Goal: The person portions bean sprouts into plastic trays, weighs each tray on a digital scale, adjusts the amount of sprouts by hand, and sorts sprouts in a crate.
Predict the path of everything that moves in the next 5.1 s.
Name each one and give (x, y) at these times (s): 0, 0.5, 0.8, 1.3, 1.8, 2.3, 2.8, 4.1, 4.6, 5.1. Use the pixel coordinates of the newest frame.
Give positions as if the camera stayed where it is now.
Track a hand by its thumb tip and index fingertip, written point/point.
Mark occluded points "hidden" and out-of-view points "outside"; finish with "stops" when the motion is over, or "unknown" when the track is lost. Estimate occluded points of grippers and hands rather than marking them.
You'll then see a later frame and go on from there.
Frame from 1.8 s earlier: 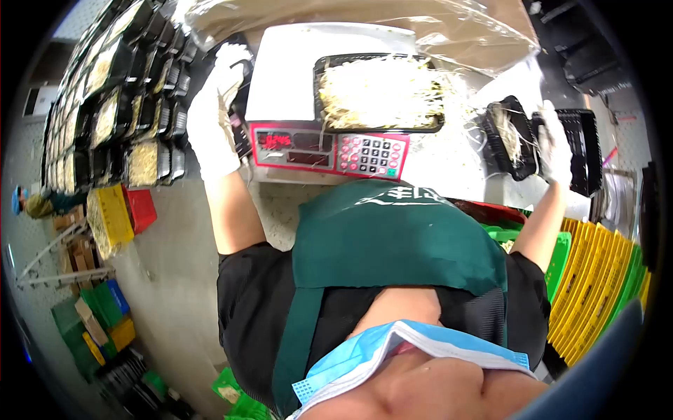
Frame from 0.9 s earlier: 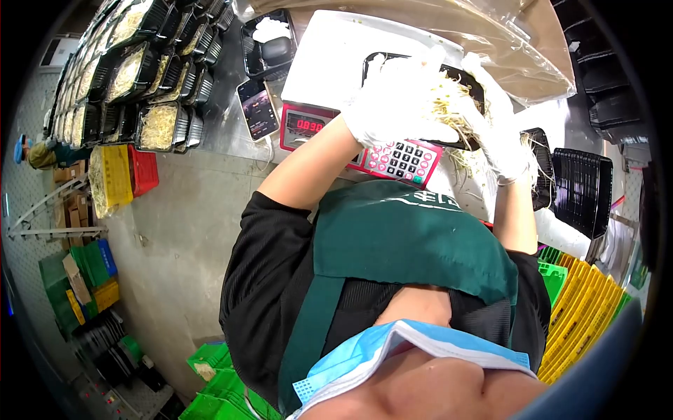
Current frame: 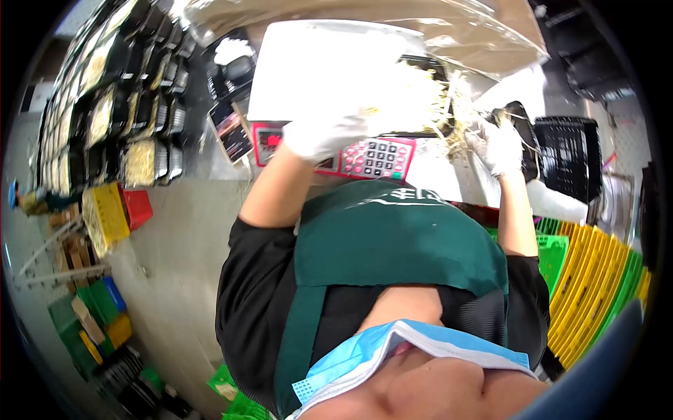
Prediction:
clear plastic lid: hidden hidden hidden hidden hidden hidden hidden outside (487, 2) (413, 111)
left hand: (390, 120)/(396, 91) (341, 109)/(346, 95) (410, 114)/(413, 79) (369, 107)/(375, 85) (405, 124)/(394, 63) (411, 112)/(391, 52) (410, 112)/(391, 53) (404, 116)/(388, 48) (371, 104)/(327, 24) (390, 71)/(400, 39)
right hand: (470, 138)/(475, 119) (421, 126)/(438, 52) (443, 109)/(439, 82) (444, 79)/(440, 60) (394, 99)/(396, 59) outside outside outside (523, 23)/(522, 1) (483, 83)/(481, 53)

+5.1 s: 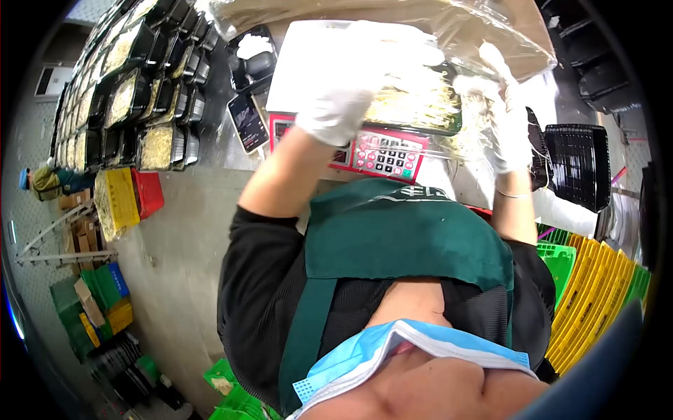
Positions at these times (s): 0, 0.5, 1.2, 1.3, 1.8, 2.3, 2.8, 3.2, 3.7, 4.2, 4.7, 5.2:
black plastic tray of bean sprouts: (402, 97) (398, 92) (397, 91) (397, 90) (394, 93) (166, 140) (145, 142) (144, 144) hidden hidden hidden hidden
clear plastic lid: (423, 105) (398, 90) (397, 90) (397, 88) (394, 91) (164, 139) (140, 141) (139, 143) hidden hidden hidden hidden
left hand: (399, 61)/(409, 34) (344, 60)/(342, 41) (354, 105)/(359, 108) (352, 99)/(359, 101) (404, 130)/(417, 134) (165, 161)/(166, 154) (133, 158)/(140, 157) (134, 183)/(141, 181) (486, 257)/(500, 242) (477, 286)/(505, 283) (500, 301)/(522, 284) (514, 302)/(524, 293)
right hand: (490, 80)/(488, 53) (446, 67)/(444, 64) (450, 117)/(443, 110) (445, 114)/(439, 103) (357, 46)/(365, 27) (500, 98)/(495, 83) (486, 145)/(491, 130) (486, 180)/(496, 166) (485, 325)/(497, 314) (479, 316)/(505, 308) (515, 301)/(529, 297) (520, 311)/(524, 308)

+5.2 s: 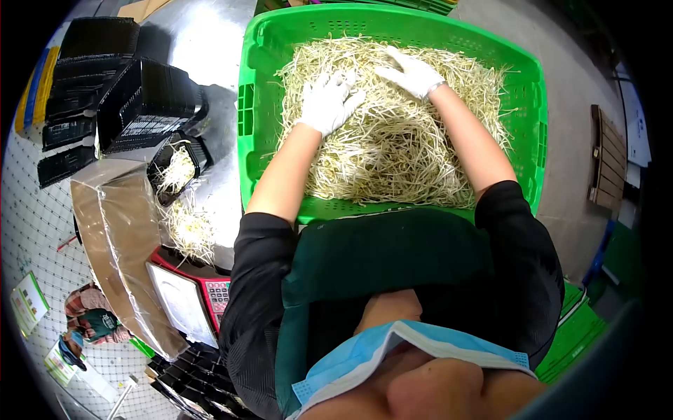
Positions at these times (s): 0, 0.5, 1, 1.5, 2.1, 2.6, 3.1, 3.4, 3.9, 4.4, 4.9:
large bunch of bean sprouts: (363, 126) (359, 134) (346, 129) (344, 138) (347, 150) (339, 156) (342, 150) (342, 151) (327, 128) (448, 54) (393, 123)
left hand: (361, 97)/(351, 73) (360, 130)/(349, 106) (317, 172)/(299, 150) (327, 145)/(337, 142) (321, 148)/(328, 145) (324, 176)/(303, 186) (321, 144)/(322, 139) (317, 157)/(318, 156) (325, 142)/(329, 129) (435, 138)/(445, 119) (342, 198)/(327, 195)
right hand: (371, 86)/(381, 59) (355, 105)/(375, 71) (345, 102)/(349, 83) (345, 90)/(334, 94) (339, 98)/(332, 109) (338, 111)/(330, 116) (343, 134)/(329, 126) (343, 113)/(332, 119) (360, 123)/(337, 122) (508, 130)/(468, 53) (444, 191)/(435, 145)

